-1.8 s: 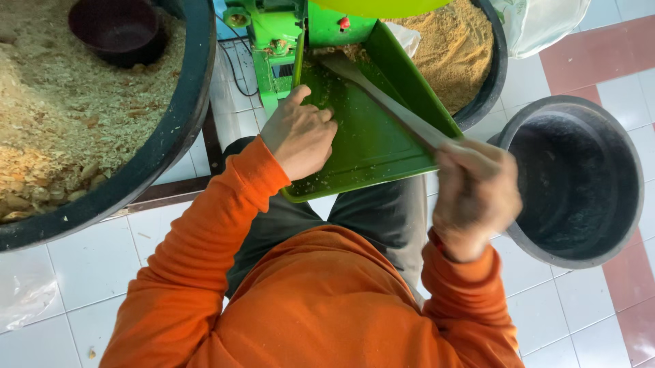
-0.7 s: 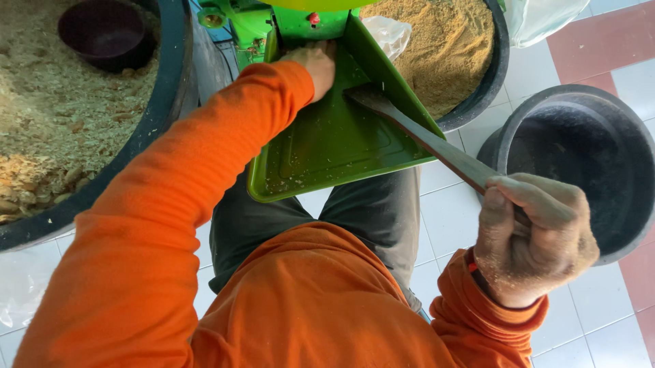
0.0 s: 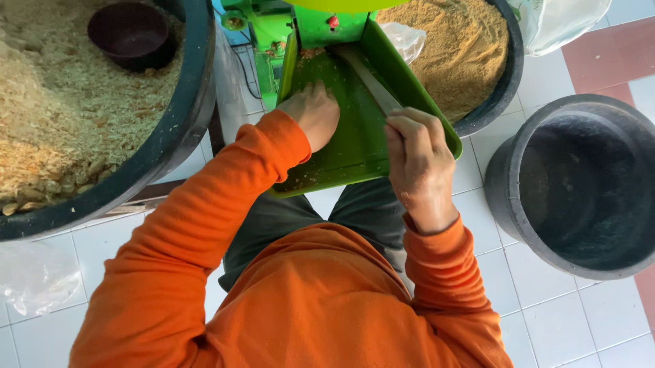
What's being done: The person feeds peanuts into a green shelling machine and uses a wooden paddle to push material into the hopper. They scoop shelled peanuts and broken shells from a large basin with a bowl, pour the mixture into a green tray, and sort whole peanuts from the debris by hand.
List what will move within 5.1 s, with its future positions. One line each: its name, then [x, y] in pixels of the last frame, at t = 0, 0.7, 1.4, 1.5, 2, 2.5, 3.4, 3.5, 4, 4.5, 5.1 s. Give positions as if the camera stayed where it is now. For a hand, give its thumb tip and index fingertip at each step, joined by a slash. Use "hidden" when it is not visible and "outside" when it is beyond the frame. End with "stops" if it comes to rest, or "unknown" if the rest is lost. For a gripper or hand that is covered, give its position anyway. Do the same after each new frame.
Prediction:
wooden paddle: [372, 86] [299, 89] [295, 108] [292, 116] [290, 104] [267, 81] [291, 98] [299, 92] [292, 86] [336, 77] [312, 59]
left hand: [320, 112]/[318, 103] [290, 131]/[291, 122] [279, 135]/[280, 128] [279, 133]/[280, 125] [273, 136]/[272, 128] [273, 136]/[274, 130] [270, 107]/[269, 105] [271, 110]/[271, 107] [281, 108]/[286, 100] [283, 103]/[289, 96] [289, 105]/[295, 92]
right hand: [389, 128]/[395, 121] [330, 128]/[331, 122] [345, 155]/[353, 155] [347, 161]/[354, 162] [345, 148]/[348, 150] [288, 122]/[288, 115] [346, 159]/[346, 152] [345, 145]/[345, 138] [341, 137]/[339, 127] [379, 135]/[380, 124] [334, 102]/[331, 86]

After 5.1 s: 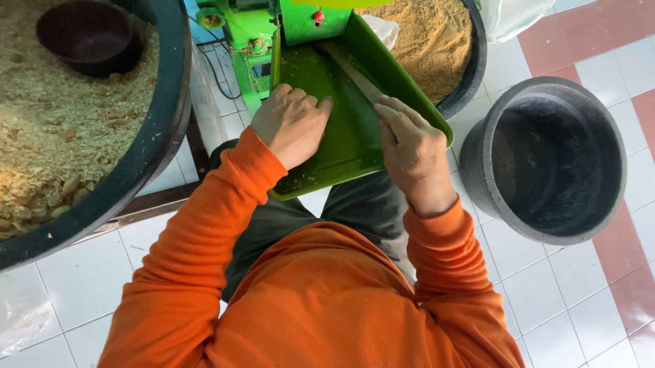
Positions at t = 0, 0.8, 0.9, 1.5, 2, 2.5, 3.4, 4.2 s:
wooden paddle: [360, 81] [417, 127] [417, 125] [345, 116] [432, 96] [467, 83] [389, 80] hidden
dark maroon bowl: [89, 38] [89, 38] [89, 38] [89, 38] [89, 38] [89, 38] [89, 38] [200, 20]
left hand: [315, 122]/[320, 108] [307, 121]/[302, 127] [306, 122]/[303, 125] [326, 165]/[328, 145] [305, 141]/[306, 107] [363, 128]/[345, 95] [314, 164]/[277, 147] [235, 155]/[223, 138]
right hand: [384, 122]/[382, 107] [489, 189]/[491, 178] [478, 180]/[482, 167] [382, 164]/[383, 152] [564, 137]/[561, 133] [575, 93]/[572, 91] [470, 103]/[471, 92] [101, 19]/outside

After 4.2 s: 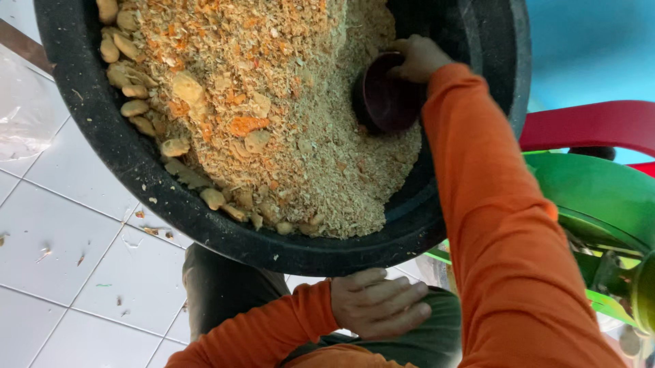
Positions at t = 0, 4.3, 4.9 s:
dark maroon bowl: [389, 92] [379, 48] [419, 109]
left hand: [411, 322]/[433, 318] [417, 308]/[449, 301] [401, 302]/[440, 299]
right hand: [382, 71]/[378, 36] [380, 62]/[357, 7] [412, 102]/[398, 67]

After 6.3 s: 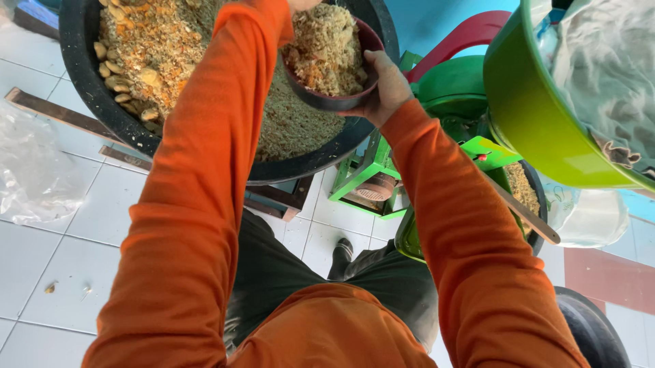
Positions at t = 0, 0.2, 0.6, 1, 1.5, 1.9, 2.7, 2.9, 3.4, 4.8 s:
dark maroon bowl: [332, 63] [331, 67] [339, 69] [362, 97] [473, 192] [491, 212] [487, 212] [486, 211] [488, 212] [523, 223]
right hand: [368, 51]/[348, 49] [370, 55]/[348, 55] [377, 61]/[355, 57] [403, 90]/[378, 69] [512, 186]/[484, 153] [531, 205]/[510, 179] [522, 209]/[506, 182] [522, 210]/[506, 183] [520, 209]/[520, 182] [567, 220]/[558, 201]

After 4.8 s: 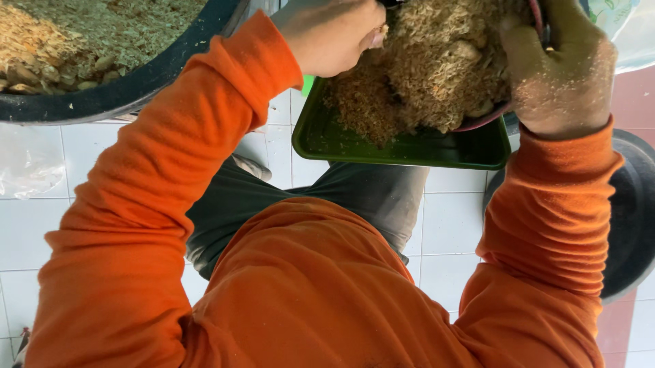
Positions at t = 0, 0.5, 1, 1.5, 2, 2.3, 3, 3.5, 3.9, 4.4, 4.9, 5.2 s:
dark maroon bowl: [466, 59] [467, 58] [466, 61] [472, 65] [475, 62] [478, 54] [475, 47] [472, 23] [470, 21] [484, 15] [498, 26] [480, 27]
left hand: [363, 40]/[363, 38] [374, 23]/[376, 26] [358, 7]/[369, 12] [368, 29]/[366, 29] [377, 23]/[377, 23] [277, 29]/[264, 32] [400, 13]/[393, 9] [309, 30]/[301, 32] [258, 82]/[254, 81] [328, 51]/[335, 33] [358, 69]/[364, 59] [346, 69]/[348, 59]
right hand: [530, 34]/[519, 3] [529, 33]/outside [523, 35]/outside [529, 38]/outside [529, 30]/outside [524, 22]/outside [528, 21]/outside [504, 28]/outside [492, 58]/outside [476, 58]/outside [508, 56]/outside [465, 91]/[553, 19]

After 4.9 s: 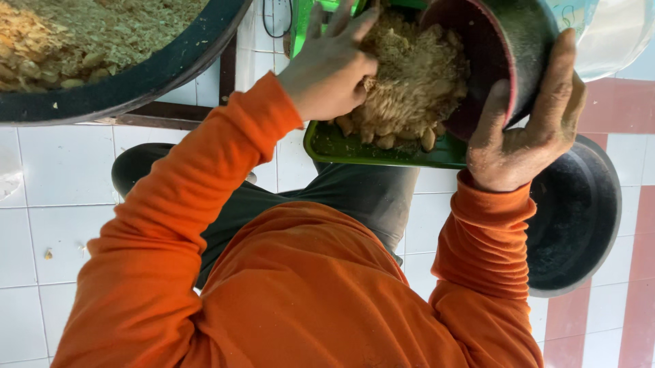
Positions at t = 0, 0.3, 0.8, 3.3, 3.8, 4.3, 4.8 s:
dark maroon bowl: [491, 63] [480, 65] [496, 72] hidden outside outside outside
left hand: [354, 85]/[361, 76] [345, 85]/[347, 76] [347, 128]/[355, 132] [222, 88]/[201, 67] [210, 80]/[188, 62] [225, 88]/[196, 71] [222, 77]/[193, 66]
right hand: [498, 89]/[564, 48] [462, 118]/[543, 67] [480, 136]/[572, 89] unknown

